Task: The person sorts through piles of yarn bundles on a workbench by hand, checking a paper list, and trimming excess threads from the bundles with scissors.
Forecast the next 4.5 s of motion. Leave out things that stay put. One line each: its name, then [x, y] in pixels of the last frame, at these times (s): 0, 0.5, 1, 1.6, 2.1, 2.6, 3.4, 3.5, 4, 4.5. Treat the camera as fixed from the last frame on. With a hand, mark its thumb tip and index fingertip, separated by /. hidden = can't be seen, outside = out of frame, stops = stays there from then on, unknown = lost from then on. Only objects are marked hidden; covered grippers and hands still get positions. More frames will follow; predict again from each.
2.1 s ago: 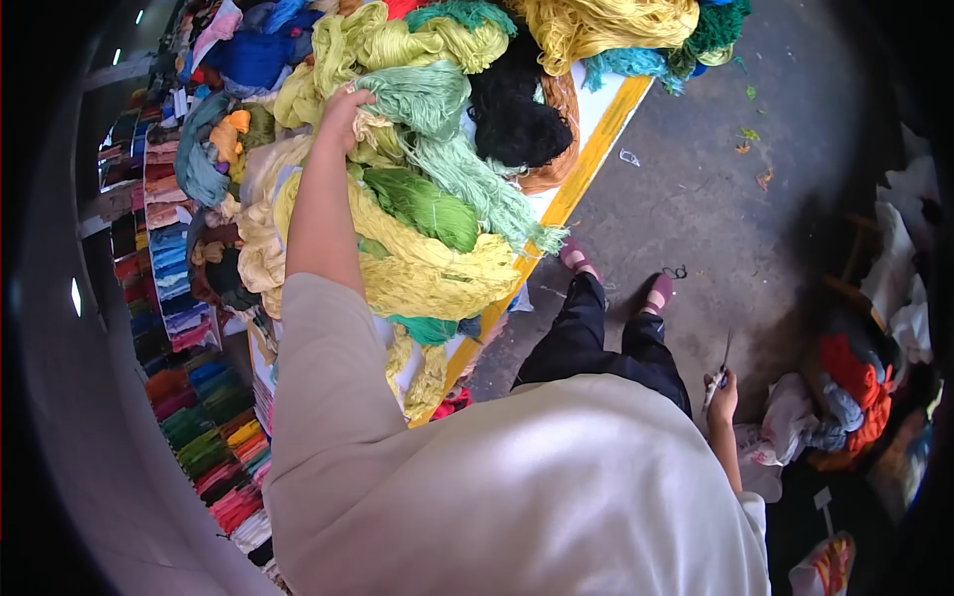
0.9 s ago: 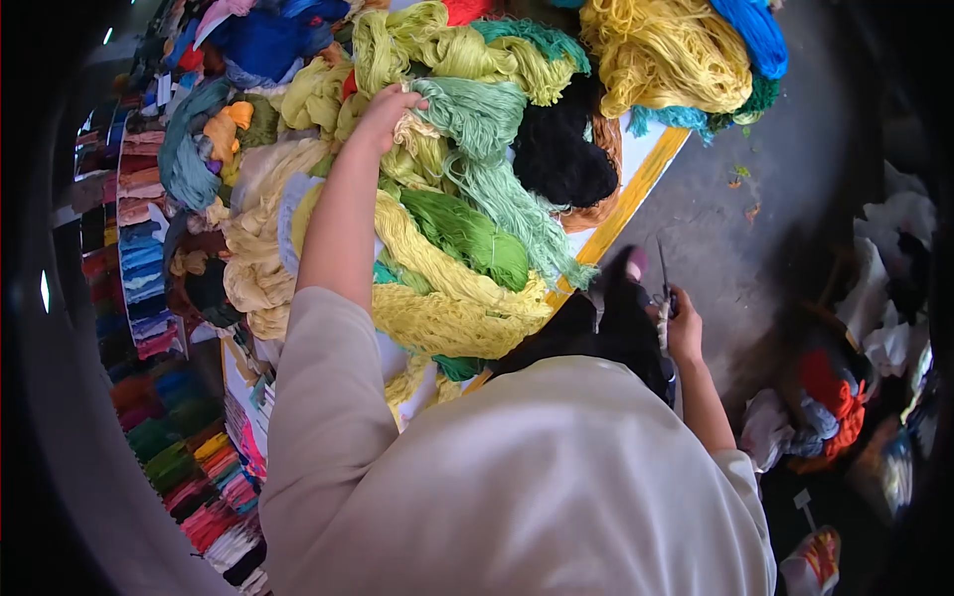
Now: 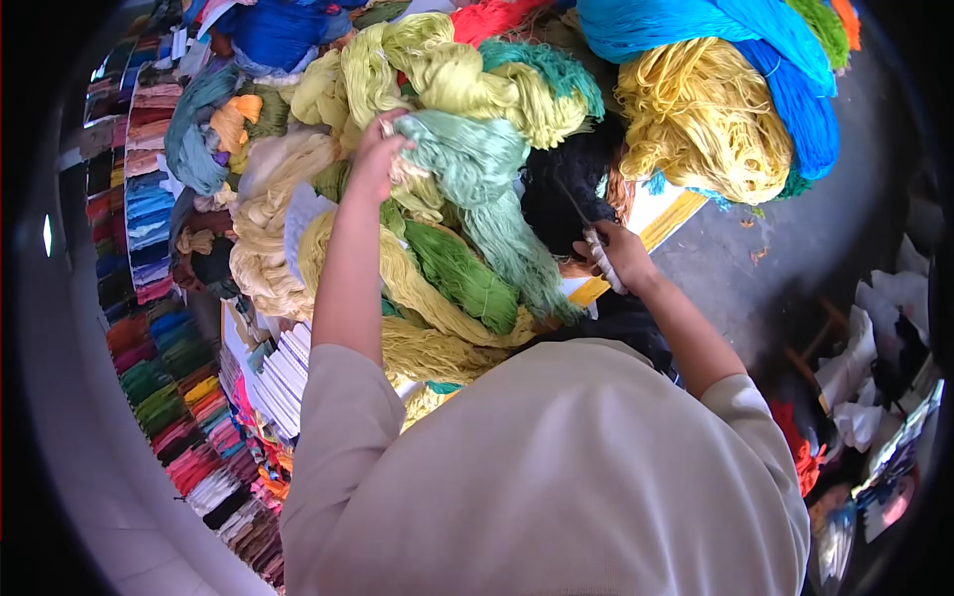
scissors with wrapped handle: [590, 235] [591, 250] [596, 255] [602, 298] [610, 311] [610, 301] [675, 262] [671, 264] [660, 252] [651, 205]
yellow-green yarn bundle: [447, 74] [448, 115] [449, 122] stops
mint green yarn bundle: [480, 186] [539, 233] [539, 233] [539, 233] [544, 234] [545, 227] [537, 229] [537, 229] [537, 231] [528, 237]
left hand: [406, 141]/[403, 114] [485, 232]/[480, 188] [488, 258]/[485, 216] [500, 275]/[495, 240] [538, 292]/[546, 267] [542, 290]/[541, 271] [540, 288]/[539, 272] [540, 288]/[539, 271] [539, 287]/[540, 272] [534, 298]/[537, 278]
right hand: [578, 247]/[589, 233] [579, 260]/[591, 245] [583, 264]/[597, 242] [589, 312]/[607, 291] [596, 328]/[613, 305] [592, 326]/[604, 303] [658, 293]/[674, 273] [654, 294]/[670, 273] [644, 291]/[661, 260] [634, 231]/[658, 201]

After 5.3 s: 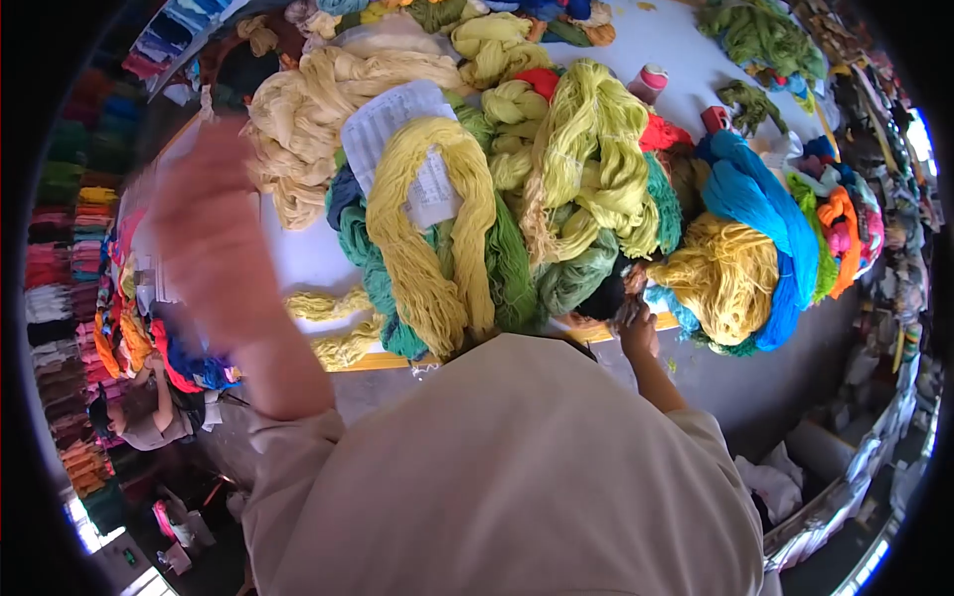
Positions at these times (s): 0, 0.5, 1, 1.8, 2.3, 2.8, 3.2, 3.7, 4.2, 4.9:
yellow-green yarn bundle: [592, 161] [592, 161] [592, 161] [592, 161] [586, 146] [570, 148] [577, 131] [567, 147] [539, 183] hidden
mint green yarn bundle: [578, 276] [578, 276] [578, 276] [597, 266] [625, 212] [619, 227] [631, 214] [618, 215] [643, 236] [680, 272]
olive green yarn bundle: hidden hidden hidden [691, 186] [691, 186] [691, 186] [691, 186] [691, 186] [686, 148] [656, 147]
left hand: [347, 201]/[371, 184] [310, 183]/[337, 143] [233, 136]/[265, 69] [557, 27]/outside [582, 85]/[582, 72] [549, 81]/[545, 74] [537, 71]/[534, 67] [530, 75]/[527, 75] [506, 90]/[508, 92] [613, 81]/[612, 88]
right hand: [621, 323]/[643, 305] [616, 350]/[641, 326] [607, 380]/[634, 359] [579, 242]/[600, 249] [569, 173]/[579, 180] [609, 179]/[588, 197] [600, 154]/[604, 173] [605, 170]/[596, 170] [604, 189]/[607, 171] [612, 215]/[627, 199]

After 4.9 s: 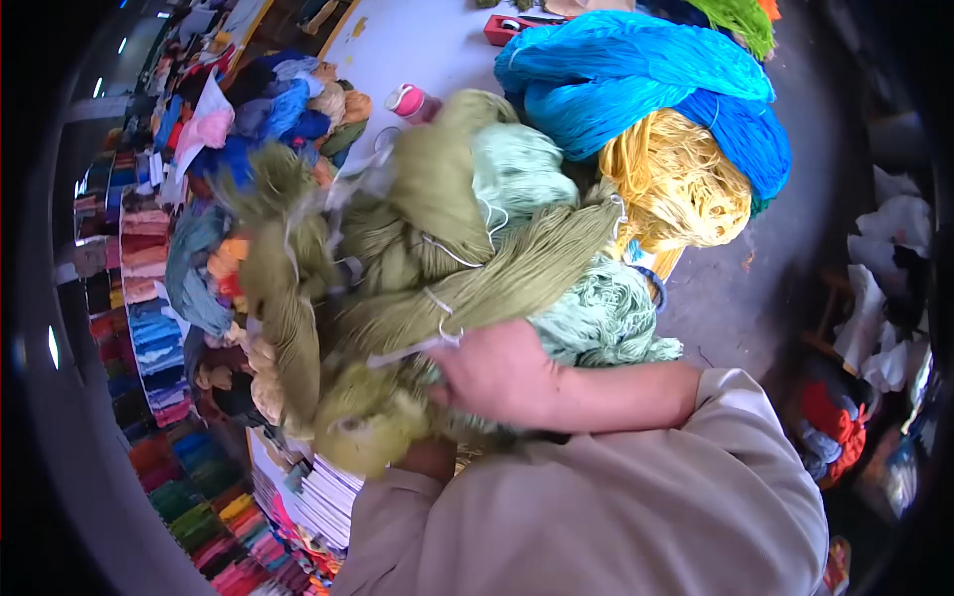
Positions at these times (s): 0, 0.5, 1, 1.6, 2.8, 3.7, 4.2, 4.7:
mint green yarn bundle: [581, 305] [562, 296] [525, 324] [496, 316] [502, 316] [507, 307] [503, 350] [503, 350]
olive green yarn bundle: [417, 253] [463, 215] [430, 222] [393, 238] [411, 221] stops
left hand: [376, 173]/[391, 165] [434, 322]/[448, 299] [476, 344]/[445, 331] [501, 385]/[447, 381] [456, 274]/[436, 264] [444, 298]/[415, 280] [449, 491]/[430, 488] [457, 498]/[449, 493]
right hand: [441, 387]/[443, 347] [444, 325]/[444, 255] [489, 272]/[466, 234] [401, 235]/[373, 193] [550, 354]/[517, 329] [558, 344]/[526, 319] [547, 345]/[518, 320] [534, 454]/[502, 442]

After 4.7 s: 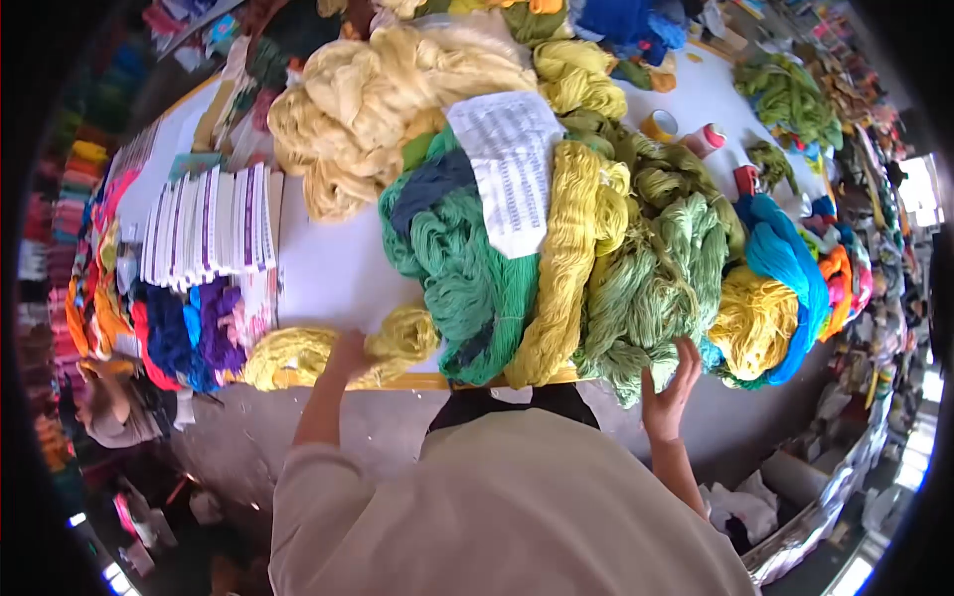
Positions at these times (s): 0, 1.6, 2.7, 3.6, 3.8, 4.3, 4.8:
mint green yarn bundle: [656, 298] [656, 298] [692, 284] [708, 288] [694, 302] [667, 340] [660, 341]
small yellow yarn skein: [340, 350] [600, 235] hidden [560, 252] stops
light green yarn skein: hidden hidden [750, 313] [764, 264] [798, 259] [812, 265] [804, 266]
left hand: [375, 358]/[365, 345] [589, 257]/[584, 209] [661, 265]/[646, 201] [686, 269]/[692, 227] [662, 281]/[680, 255] [699, 313]/[711, 309] [732, 265]/[720, 255]
right hand: [649, 372]/[676, 339] [825, 205]/[815, 181] [751, 340]/[748, 316] [790, 249]/[791, 226] [842, 247]/[840, 213] [893, 283]/[881, 228] [897, 329]/[885, 262]

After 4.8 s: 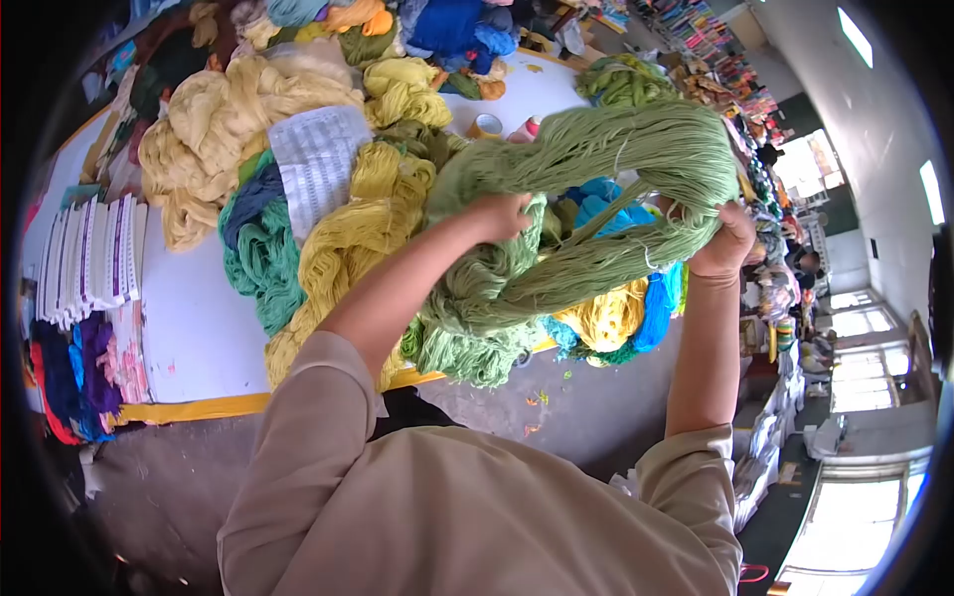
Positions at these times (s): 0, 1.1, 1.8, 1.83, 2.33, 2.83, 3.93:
mint green yarn bundle: [477, 313] [494, 272] [482, 307] [482, 314] [476, 547] stops
light green yarn skein: [604, 194] [382, 284] [189, 379] [188, 389] [168, 437] [251, 457] [360, 539]
left hand: [535, 221]/[527, 218] [213, 266]/[309, 242] [181, 353]/[179, 258] [173, 378]/[173, 264] [132, 435]/[96, 401] [113, 438]/[108, 405] outside/[269, 487]
right hand: [731, 205]/[692, 149] [467, 276]/[459, 259] [483, 249]/[492, 212] [454, 287]/[455, 250] [224, 415]/[202, 371] [407, 452]/[410, 409] [540, 380]/[546, 364]

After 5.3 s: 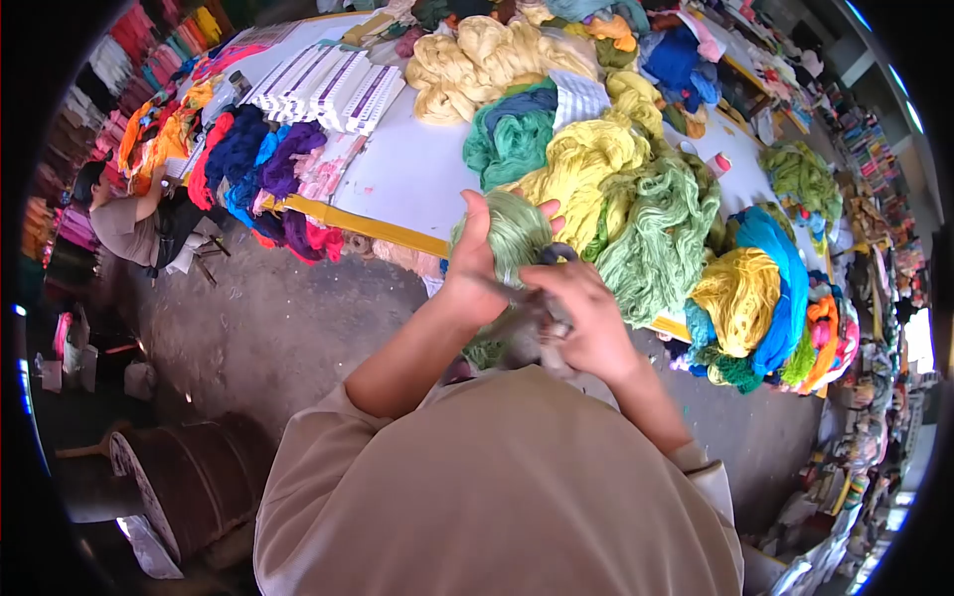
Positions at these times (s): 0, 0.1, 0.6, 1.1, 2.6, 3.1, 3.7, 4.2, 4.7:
scissors with wrapped handle: [529, 305] [550, 306] [685, 308] [666, 258] [644, 248] [605, 250] [664, 202] [649, 252] [671, 301]
light green yarn skein: [507, 246] [512, 246] [493, 195] [575, 234] [534, 206] [554, 187] [547, 186] [528, 189] [516, 196]
left hand: [460, 192]/[528, 193] [466, 184]/[528, 186] [475, 147]/[519, 127] [640, 306]/[655, 201] [464, 135]/[526, 129] [500, 102]/[528, 99] [613, 224]/[555, 81] [466, 111]/[527, 93] [439, 111]/[493, 98]
right hand: [547, 312]/[539, 274] [556, 316]/[545, 284] [655, 330]/[667, 296] [603, 319]/[670, 218] [601, 260]/[616, 221] [569, 254]/[604, 220] [639, 232]/[635, 190] [610, 291]/[624, 238] [632, 306]/[647, 273]

